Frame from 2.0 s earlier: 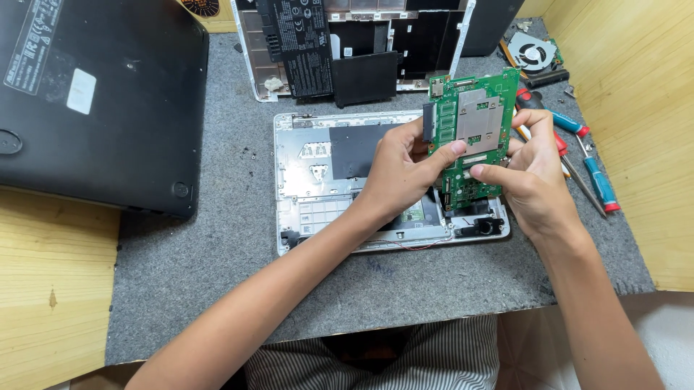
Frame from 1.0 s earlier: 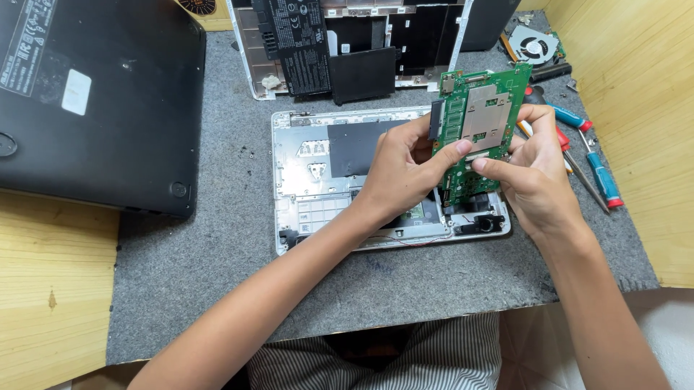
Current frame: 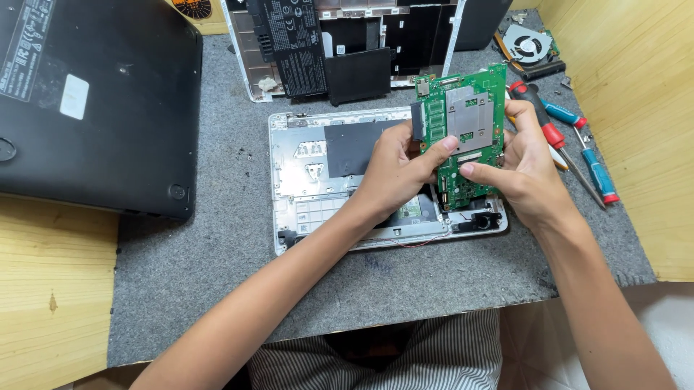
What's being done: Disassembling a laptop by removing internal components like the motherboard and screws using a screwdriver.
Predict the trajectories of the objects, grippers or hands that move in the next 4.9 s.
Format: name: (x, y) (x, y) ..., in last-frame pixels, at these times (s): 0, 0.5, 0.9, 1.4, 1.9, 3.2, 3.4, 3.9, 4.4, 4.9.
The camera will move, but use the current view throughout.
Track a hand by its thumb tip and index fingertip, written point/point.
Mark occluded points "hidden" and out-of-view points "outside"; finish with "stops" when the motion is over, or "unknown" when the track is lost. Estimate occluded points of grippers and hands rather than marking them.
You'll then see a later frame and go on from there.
green motherboard: (464, 132) (459, 130) (459, 130) (458, 130) (457, 146) (453, 157) (454, 158) stops
left hand: (456, 139)/(456, 137) (449, 135)/(453, 128) (451, 133)/(454, 131) (449, 134)/(448, 136) (429, 128)/(415, 96) (432, 143)/(414, 98) (433, 143)/(417, 96) (430, 137)/(409, 89) (427, 130)/(409, 87) (426, 131)/(415, 88)
right hand: (461, 167)/(487, 108) (461, 161)/(481, 113) (457, 158)/(481, 110) (494, 123)/(488, 104) (488, 145)/(490, 120) (485, 181)/(478, 134) (486, 180)/(480, 138) stops

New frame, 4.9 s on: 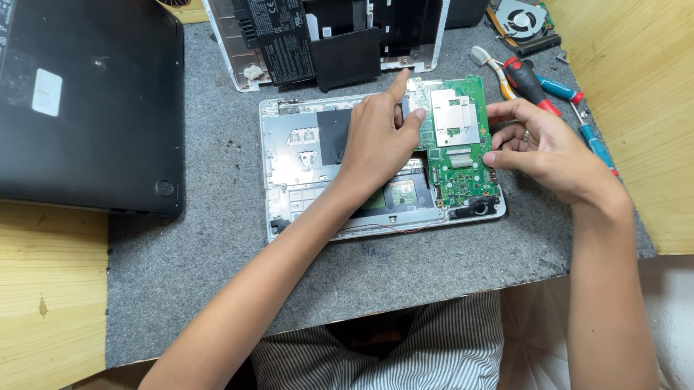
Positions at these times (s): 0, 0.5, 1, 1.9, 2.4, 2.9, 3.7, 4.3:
red and black screwdriver: (534, 92) (534, 92) (534, 92) (534, 92) (534, 92) (534, 92) (603, 8) (542, 12)
left hand: (419, 113)/(406, 68) (416, 109)/(405, 65) (425, 118)/(413, 74) (436, 135)/(411, 99) (448, 151)/(441, 104) (441, 137)/(438, 102) (225, 150)/(224, 139) (217, 140)/(226, 137)
right hand: (483, 160)/(478, 119) (484, 160)/(478, 117) (484, 161)/(476, 120) (485, 167)/(504, 77) (506, 126)/(510, 101) (565, 102)/(558, 91) outside (546, 0)/(536, 16)

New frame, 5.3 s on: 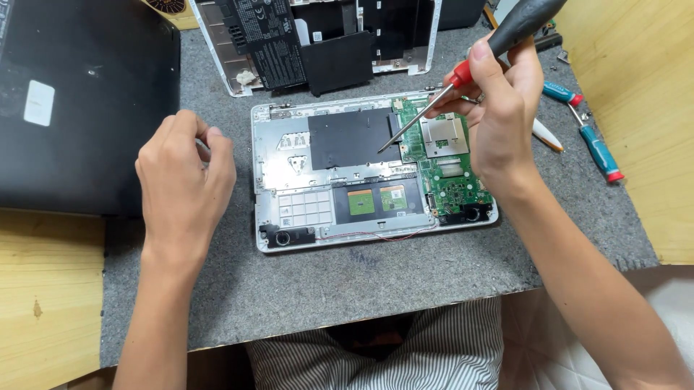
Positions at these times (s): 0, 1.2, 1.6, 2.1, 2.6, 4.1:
red and black screwdriver: (468, 69) (478, 85) (495, 84) (574, 71) (642, 137) (521, 142)
tiny screw: hidden (382, 122) (384, 124) (401, 121) (473, 190) hidden
left hand: (209, 131)/(204, 155) (378, 122)/(380, 137) (382, 124)/(383, 137) (374, 111)/(393, 119) (444, 237)/(442, 176) (452, 206)/(463, 209)
right hand: (476, 47)/(478, 44) (523, 88)/(555, 84) (519, 89)/(557, 84) (554, 75)/(579, 67) (616, 132)/(634, 124) (482, 178)/(458, 137)

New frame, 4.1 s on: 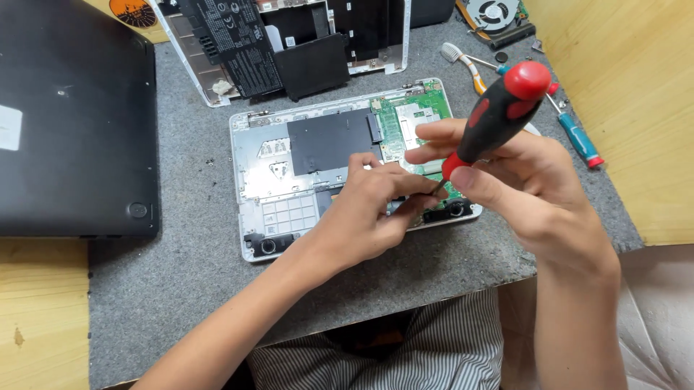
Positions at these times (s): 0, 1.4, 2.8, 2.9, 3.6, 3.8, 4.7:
red and black screwdriver: (479, 139) (467, 125) (476, 154) (486, 154) (453, 142) (449, 145) (461, 132)
left hand: (434, 204)/(445, 206) (433, 201)/(435, 203) (427, 213)/(427, 214) (437, 220)/(420, 216) (323, 120)/(318, 101) (297, 118)/(288, 104) (416, 208)/(427, 206)
right hand: (455, 175)/(431, 135) (470, 172)/(432, 124) (443, 193)/(445, 176) (435, 200)/(459, 175) (441, 179)/(428, 165) (426, 191)/(427, 176) (426, 177)/(437, 149)

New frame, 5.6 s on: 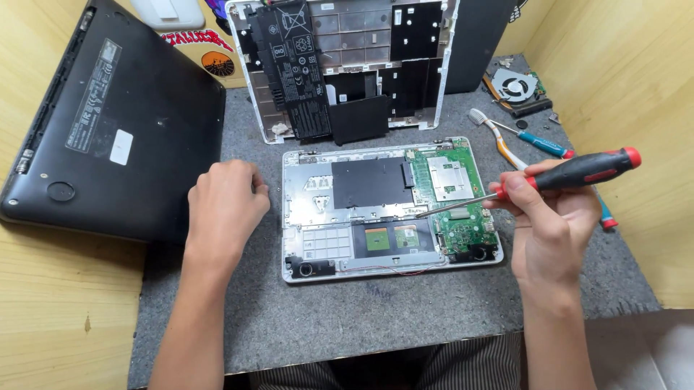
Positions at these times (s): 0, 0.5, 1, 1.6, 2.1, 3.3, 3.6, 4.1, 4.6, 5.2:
red and black screwdriver: (537, 183) (516, 180) (482, 150) (525, 173) (520, 175) (521, 167) (530, 161) (617, 181) (619, 203) (600, 201)
tiny screw: hidden hidden (371, 187) (379, 182) (376, 182) (379, 182) (383, 179) (481, 230) (498, 238) (494, 240)
left hand: (253, 191)/(255, 200) (304, 161)/(300, 174) (369, 170)/(371, 181) (377, 178)/(376, 192) (374, 178)/(375, 189) (376, 182)/(375, 190) (372, 177)/(380, 186) (423, 231)/(422, 231) (471, 217)/(481, 218) (484, 230)/(499, 232)
right hand: (505, 175)/(524, 175) (491, 176)/(507, 171) (448, 149)/(463, 141) (504, 162)/(529, 154) (495, 165)/(520, 156) (499, 160)/(519, 151) (514, 154)/(530, 146) (592, 170)/(602, 156) (582, 190)/(605, 179) (557, 192)/(584, 181)

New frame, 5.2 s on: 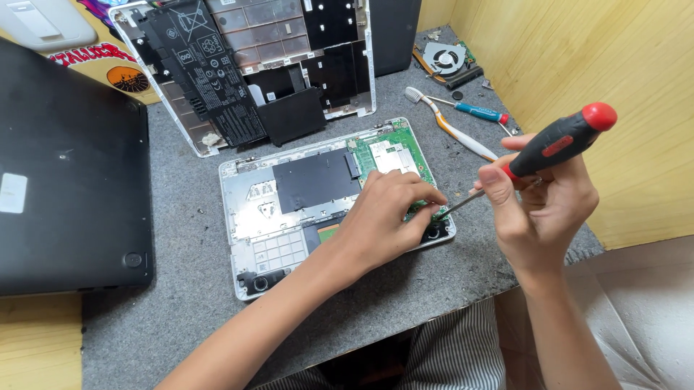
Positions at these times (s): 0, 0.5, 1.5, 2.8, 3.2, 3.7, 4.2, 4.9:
red and black screwdriver: (525, 164) (509, 154) (508, 154) (475, 146) (474, 127) (459, 108) (392, 114) (409, 127)
left hand: (429, 210)/(444, 208) (460, 213)/(458, 213) (466, 213)/(455, 207) (445, 207)/(457, 210) (454, 202)/(449, 212) (159, 186)/(179, 173) (169, 221)/(178, 225) (280, 193)/(282, 208)
right hand: (485, 162)/(508, 146) (486, 171)/(479, 138) (446, 176)/(460, 182) (466, 182)/(456, 150) (446, 170)/(465, 154) (450, 115)/(450, 98) (379, 122)/(387, 106) (403, 123)/(408, 115)

